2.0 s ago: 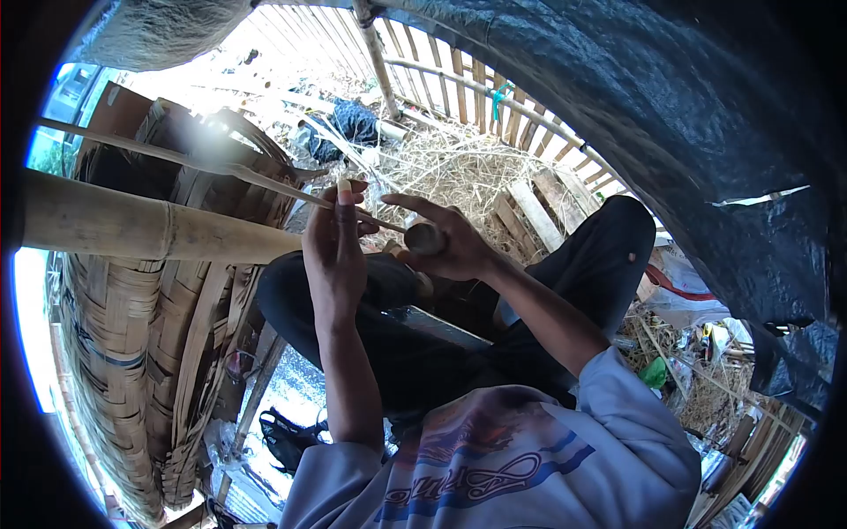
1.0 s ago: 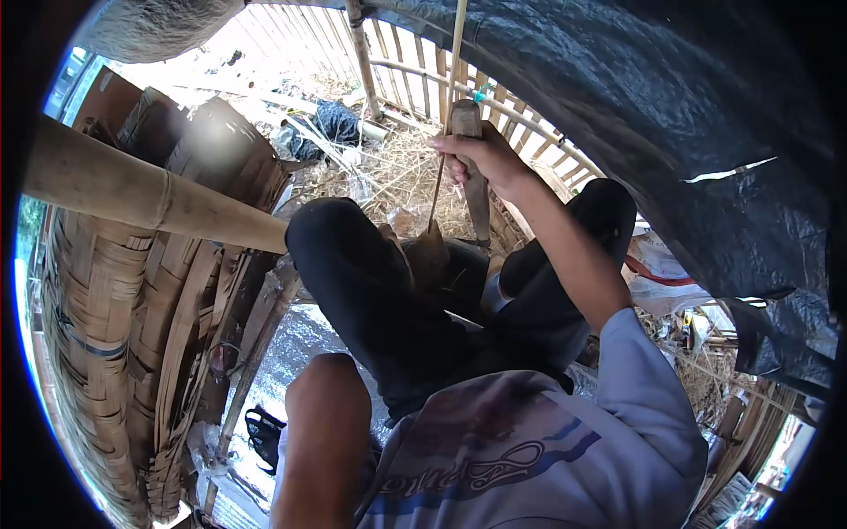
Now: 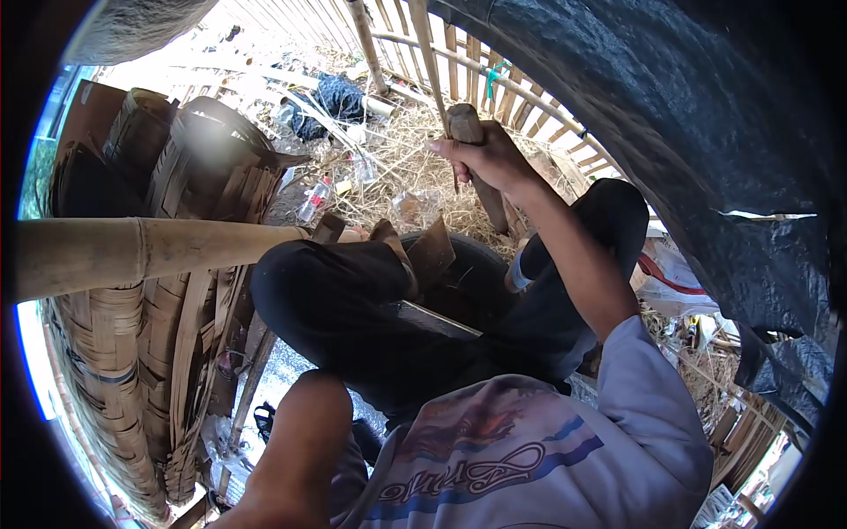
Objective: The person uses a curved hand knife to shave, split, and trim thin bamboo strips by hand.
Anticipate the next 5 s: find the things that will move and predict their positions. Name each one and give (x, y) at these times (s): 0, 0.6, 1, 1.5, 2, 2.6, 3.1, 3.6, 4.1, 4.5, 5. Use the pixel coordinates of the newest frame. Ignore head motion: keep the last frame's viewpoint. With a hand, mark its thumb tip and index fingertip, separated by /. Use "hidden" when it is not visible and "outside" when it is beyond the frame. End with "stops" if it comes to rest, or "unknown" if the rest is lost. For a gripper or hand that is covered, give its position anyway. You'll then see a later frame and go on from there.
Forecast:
thin bamboo strip: (431, 69) (270, 171) (246, 244) (251, 254) (253, 251) (249, 240) (255, 242) (255, 249) (256, 249) (261, 250) (254, 254)
curved knife with wooden handle: (480, 179) (406, 200) (464, 185) (448, 200) (445, 205) (426, 201) (444, 228) (447, 237) (438, 238) (434, 230) (462, 198)
right hand: (433, 150)/(457, 164) (392, 220)/(410, 218) (438, 161)/(445, 163) (427, 180)/(434, 185) (419, 200)/(429, 205) (404, 206)/(423, 214) (436, 234)/(432, 221) (457, 255)/(451, 250) (470, 254)/(468, 233) (472, 235)/(469, 220) (492, 210)/(491, 194)

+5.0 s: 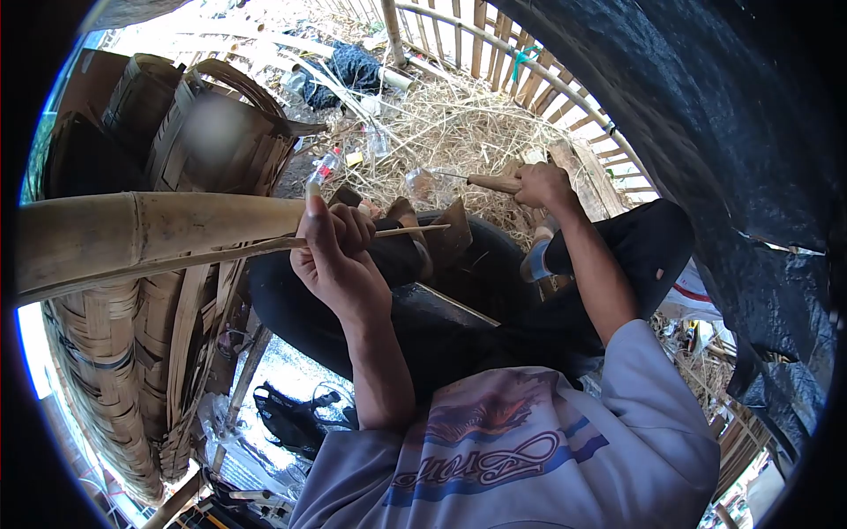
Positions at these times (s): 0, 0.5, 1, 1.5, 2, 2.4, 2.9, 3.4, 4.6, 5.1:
thin bamboo strip: (275, 245) (282, 246) (249, 247) (261, 244) (267, 234) (269, 235) (262, 234) (280, 236) (324, 294) (335, 292)
curved knife with wooden handle: (490, 183) (463, 191) (452, 163) (495, 225) (493, 239) (488, 236) (488, 238) (511, 265) (530, 312) (539, 308)
left hand: (312, 198)/(331, 252) (318, 200)/(335, 256) (281, 207)/(310, 246) (289, 206)/(317, 242) (287, 206)/(326, 217) (290, 206)/(331, 218) (283, 207)/(328, 220) (311, 207)/(350, 221) (355, 276)/(385, 259) (367, 276)/(387, 246)
right hand: (521, 198)/(519, 182) (491, 198)/(490, 197) (497, 193)/(506, 182) (576, 244)/(571, 217) (604, 252)/(588, 234) (601, 252)/(584, 234) (594, 261)/(585, 234) (623, 325)/(604, 261) (649, 394)/(621, 324) (653, 387)/(632, 324)

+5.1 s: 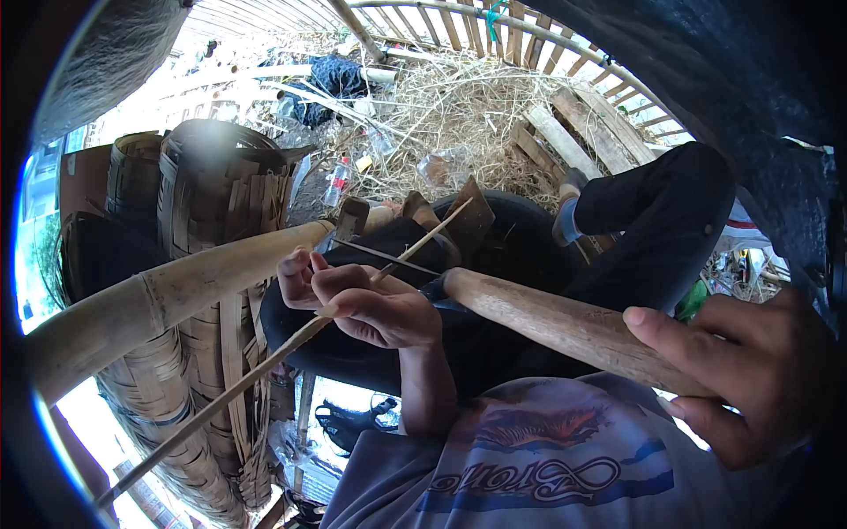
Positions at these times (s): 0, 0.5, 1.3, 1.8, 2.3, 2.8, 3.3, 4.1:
curved knife with wooden handle: (527, 311) (533, 293) (522, 279) (524, 277) (529, 265) (521, 268) (512, 263) (504, 243)
left hand: (326, 312)/(355, 269) (328, 313)/(360, 247) (318, 307)/(363, 245) (318, 301)/(301, 223) (314, 307)/(361, 274) (308, 302)/(357, 278) (313, 309)/(358, 279) (304, 300)/(346, 271)
right hand: (688, 390)/(649, 317) (690, 384)/(651, 312) (664, 352)/(631, 278) (659, 343)/(623, 276) (650, 319)/(616, 264) (634, 316)/(605, 265) (623, 316)/(595, 266) (580, 283)/(562, 247)

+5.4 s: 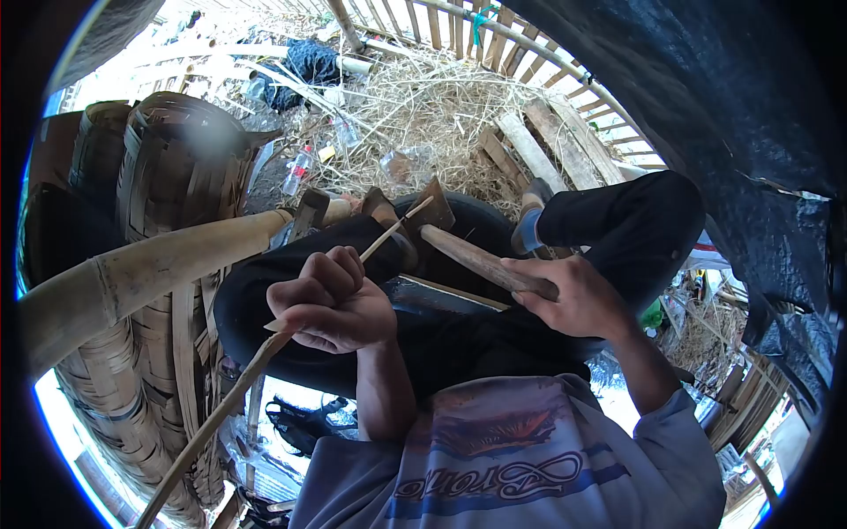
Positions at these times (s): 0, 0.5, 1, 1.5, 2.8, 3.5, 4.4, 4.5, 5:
thin bamboo strip: (271, 346) (254, 346) (266, 349) (273, 344) (248, 338) (251, 337) (252, 344) (256, 343) (253, 335)
curved knife with wooden handle: (466, 255) (470, 239) (456, 237) (484, 237) (472, 227) (480, 238) (471, 239) (468, 235) (464, 225)
left hand: (281, 333)/(319, 297) (267, 328)/(310, 297) (274, 329)/(319, 302) (277, 325)/(324, 297) (251, 299)/(312, 293) (247, 304)/(312, 295) (246, 305)/(308, 299) (251, 302)/(312, 297) (250, 298)/(313, 292)
right hand: (527, 296)/(516, 261) (520, 279)/(509, 248) (508, 273)/(499, 245) (512, 254)/(504, 231) (514, 250)/(506, 227) (504, 257)/(502, 237) (500, 261)/(498, 238) (494, 256)/(492, 233) (488, 240)/(484, 218)

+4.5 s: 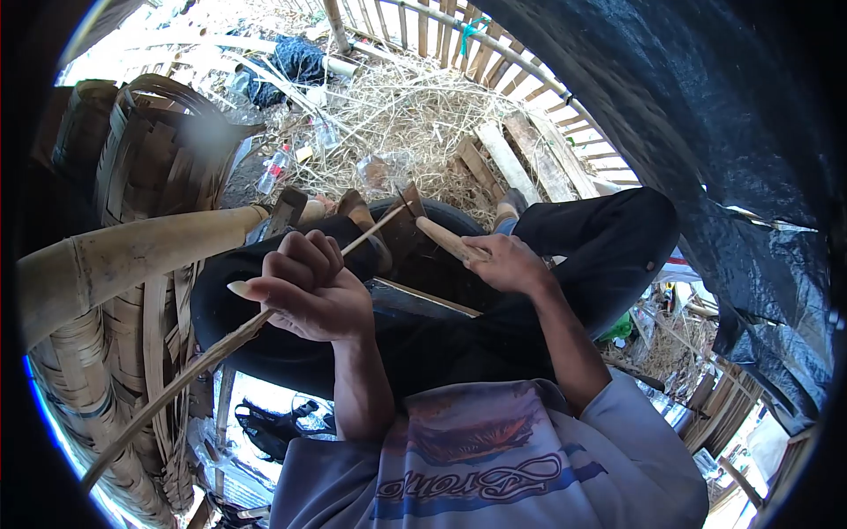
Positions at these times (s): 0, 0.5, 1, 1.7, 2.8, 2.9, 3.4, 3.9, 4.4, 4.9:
thin bamboo strip: (241, 335) (237, 326) (228, 322) (234, 315) (215, 313) (219, 316) (227, 321) stops
curved knife with wooden handle: (447, 239) (444, 229) (443, 222) (435, 211) (462, 228) (461, 228) (459, 228) (451, 224) stops
left hand: (238, 290)/(299, 289) (237, 286)/(300, 285) (230, 280)/(291, 280) (234, 273)/(294, 275) (213, 278)/(277, 284) (214, 278)/(279, 284) (226, 282)/(288, 285) stops
right hand: (472, 261)/(470, 239) (467, 245)/(463, 223) (471, 232)/(464, 218) (451, 216)/(450, 206) (498, 241)/(491, 226) (499, 244)/(490, 226) (495, 237)/(483, 219) (486, 235)/(476, 219) (479, 231)/(471, 215) (481, 235)/(477, 220)

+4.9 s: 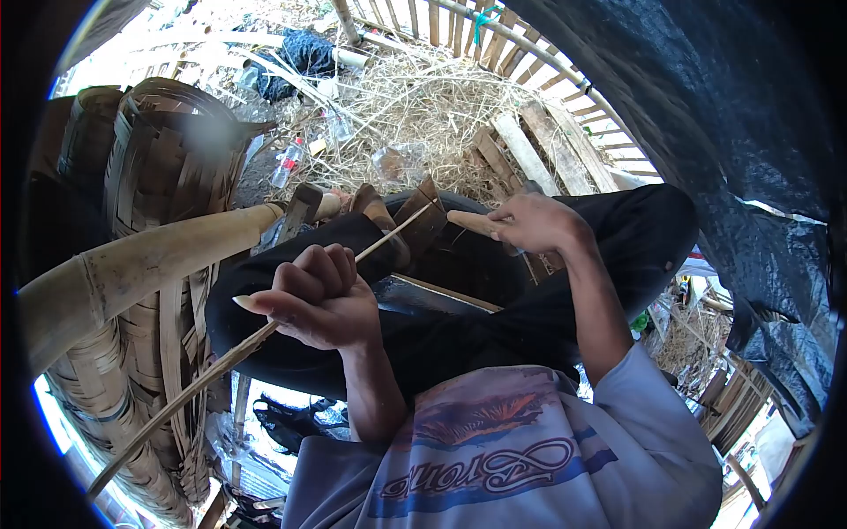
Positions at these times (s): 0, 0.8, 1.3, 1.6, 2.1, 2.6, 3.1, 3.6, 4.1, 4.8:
thin bamboo strip: (249, 345) (253, 350) (251, 347) (251, 344) (253, 331) (259, 312) (264, 334) (253, 333) (258, 332) (248, 310)
curved knife with wooden handle: (474, 222) (472, 234) (479, 240) (484, 231) (483, 235) (486, 249) (468, 247) (462, 247) (467, 248) (481, 246)
left hand: (243, 305)/(310, 301) (243, 312)/(310, 305) (246, 309)/(312, 303) (239, 309)/(304, 306) (239, 300)/(303, 287) (255, 297)/(316, 270) (269, 321)/(320, 287) (261, 333)/(310, 284) (271, 337)/(319, 284) (255, 324)/(308, 277)
right hand: (501, 235)/(497, 219) (503, 252)/(498, 234) (505, 253)/(501, 237) (517, 244)/(512, 227) (503, 259)/(506, 238) (500, 288)/(508, 264) (486, 294)/(494, 262) (478, 291)/(487, 261) (478, 284)/(486, 255) (506, 286)/(505, 251)

